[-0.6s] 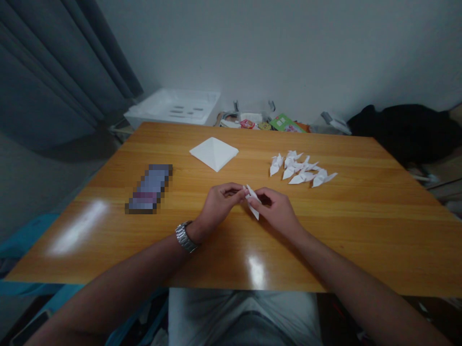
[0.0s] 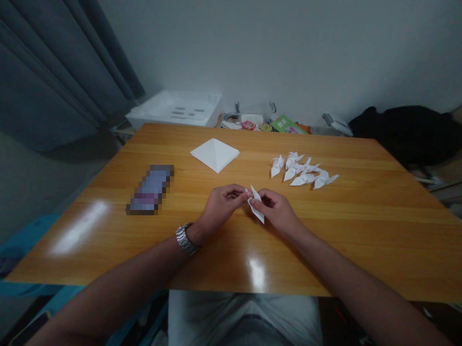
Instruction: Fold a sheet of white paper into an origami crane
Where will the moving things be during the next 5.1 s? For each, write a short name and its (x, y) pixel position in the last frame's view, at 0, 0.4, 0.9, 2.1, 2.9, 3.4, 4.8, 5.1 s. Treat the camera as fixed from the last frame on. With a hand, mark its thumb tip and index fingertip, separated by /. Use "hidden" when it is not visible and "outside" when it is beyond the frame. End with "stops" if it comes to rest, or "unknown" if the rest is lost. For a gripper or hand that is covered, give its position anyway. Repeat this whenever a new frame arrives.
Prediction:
right hand: (250, 201)/(254, 206) (251, 201)/(255, 207) (249, 203)/(251, 204) (249, 204)/(252, 209) (254, 198)/(252, 200) (253, 199)/(250, 202) (252, 198)/(252, 200) (256, 195)/(254, 195)

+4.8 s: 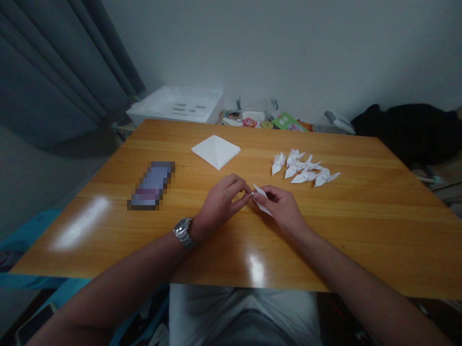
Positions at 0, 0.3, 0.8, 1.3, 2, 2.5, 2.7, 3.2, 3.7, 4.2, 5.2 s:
white paper crane: (261, 200) (263, 198) (263, 202) (262, 202) (264, 202) (263, 202) (255, 186) (255, 183) (254, 185) (255, 197) (252, 202)
right hand: (253, 195)/(252, 197) (256, 192)/(254, 192) (253, 195)/(253, 192) (255, 193)/(256, 193) (257, 193)/(256, 194) (257, 193)/(257, 193) (258, 194)/(258, 184) (258, 195)/(255, 190) (258, 195)/(256, 195) (257, 195)/(257, 197) (254, 196)/(253, 189)

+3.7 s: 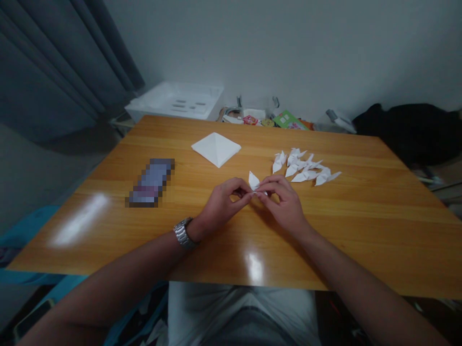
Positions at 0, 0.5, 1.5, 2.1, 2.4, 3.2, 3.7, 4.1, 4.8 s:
white paper crane: (254, 184) (255, 196) (253, 200) (252, 201) (252, 200) (252, 202) (253, 202) (255, 199) (254, 198)

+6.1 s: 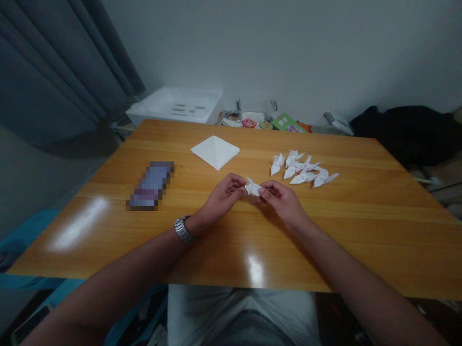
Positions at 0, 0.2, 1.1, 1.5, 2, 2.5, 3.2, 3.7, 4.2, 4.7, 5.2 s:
white paper crane: (252, 188) (251, 190) (250, 190) (252, 189) (252, 188) (252, 188) (252, 188) (249, 189) (251, 198) (253, 193) (256, 189)
left hand: (246, 190)/(245, 185) (246, 188)/(246, 189) (244, 185)/(241, 192) (244, 185)/(241, 192) (244, 184)/(241, 191) (244, 183)/(241, 191) (243, 184)/(240, 190) (240, 182)/(237, 181) (245, 189)/(245, 188) (237, 182)/(238, 178) (241, 185)/(240, 186)

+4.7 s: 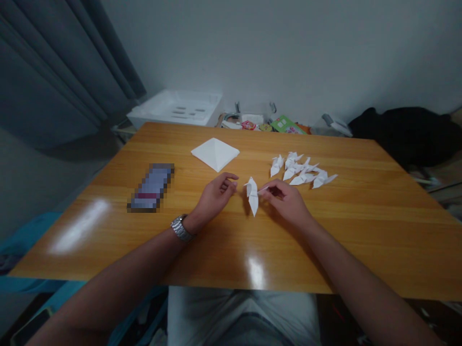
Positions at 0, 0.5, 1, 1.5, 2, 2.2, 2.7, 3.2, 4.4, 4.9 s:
white paper crane: (302, 177) (302, 177) (302, 177) (302, 177) (302, 177) (304, 178) (301, 180) (288, 178) (266, 178) (267, 179)
left hand: (237, 184)/(238, 180) (240, 187)/(240, 188) (241, 188)/(241, 190) (241, 188)/(241, 190) (241, 188)/(241, 189) (241, 188)/(241, 189) (240, 188)/(240, 189) (241, 189)/(241, 187) (251, 187)/(250, 183) (248, 183)/(246, 184)
right hand: (261, 192)/(261, 193) (264, 187)/(264, 189) (263, 188)/(263, 188) (276, 180)/(276, 180) (310, 171)/(315, 168) (311, 175)/(316, 173) (309, 180)/(312, 183) (297, 178)/(296, 180) (275, 181)/(276, 182) (276, 180)/(277, 182)

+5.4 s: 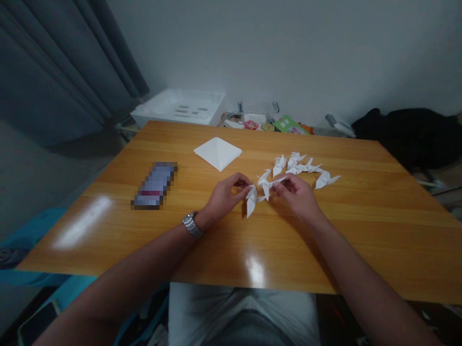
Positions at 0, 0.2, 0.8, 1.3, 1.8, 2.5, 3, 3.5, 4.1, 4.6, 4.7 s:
white paper crane: (266, 185) (263, 186) (258, 193) (256, 193) (257, 194) (257, 195) (257, 196) (253, 190) (249, 188) (251, 189) (253, 191)
white paper crane: (324, 179) (324, 179) (324, 179) (324, 179) (324, 179) (324, 179) (324, 179) (324, 179) (319, 178) (287, 172) (283, 174)
right hand: (273, 183)/(274, 185) (271, 185)/(272, 187) (268, 189)/(267, 191) (264, 194)/(263, 193) (265, 194)/(262, 195) (264, 195)/(262, 196) (274, 190)/(271, 188) (324, 172)/(334, 168) (324, 181)/(327, 184) (291, 177)/(293, 179) (289, 177)/(291, 179)

